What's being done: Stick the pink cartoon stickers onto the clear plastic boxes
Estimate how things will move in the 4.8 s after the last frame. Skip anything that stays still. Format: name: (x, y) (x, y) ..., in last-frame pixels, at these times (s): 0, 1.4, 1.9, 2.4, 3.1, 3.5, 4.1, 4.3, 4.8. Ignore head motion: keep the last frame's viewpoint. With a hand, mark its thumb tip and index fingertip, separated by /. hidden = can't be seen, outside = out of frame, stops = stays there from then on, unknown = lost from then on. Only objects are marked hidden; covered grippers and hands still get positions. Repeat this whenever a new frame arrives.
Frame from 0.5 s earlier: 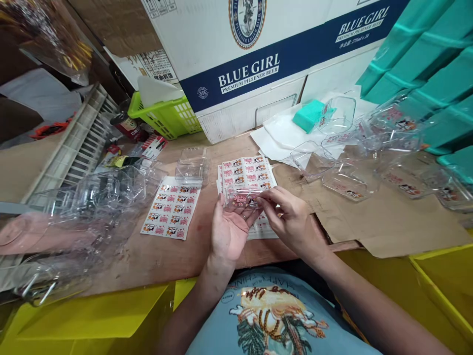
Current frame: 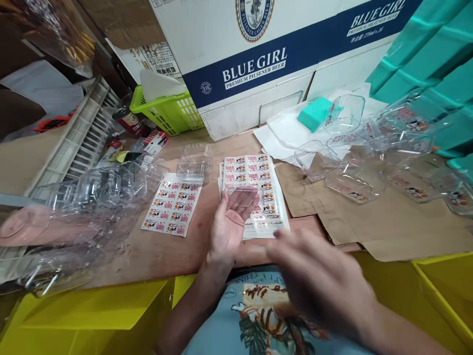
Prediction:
clear plastic box: (242, 200) (253, 205) (253, 205) (258, 205) (296, 173) (335, 143) (395, 97) stops
sheet of pink cartoon stickers: (172, 205) (172, 205) (172, 205) (172, 205) (172, 205) (172, 205) (172, 205) (171, 207) (258, 225)
pink cartoon sticker: hidden (254, 206) (253, 205) (258, 204) (303, 176) (339, 144) (392, 96) stops
left hand: (227, 194)/(244, 191) (234, 197)/(244, 189) (236, 198)/(245, 191) (239, 198)/(248, 195) (267, 200)/(276, 198) (238, 185)/(233, 166) (191, 216)/(184, 204) (185, 227)/(189, 222) (228, 204)/(228, 196)

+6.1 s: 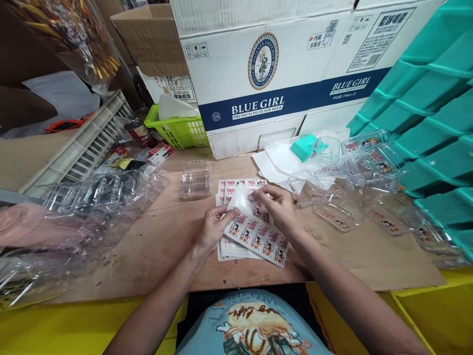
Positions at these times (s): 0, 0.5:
sheet of pink cartoon stickers: (256, 228) (266, 241)
left hand: (238, 212)/(239, 209) (246, 191)/(259, 194)
right hand: (256, 191)/(255, 199) (257, 213)/(255, 194)

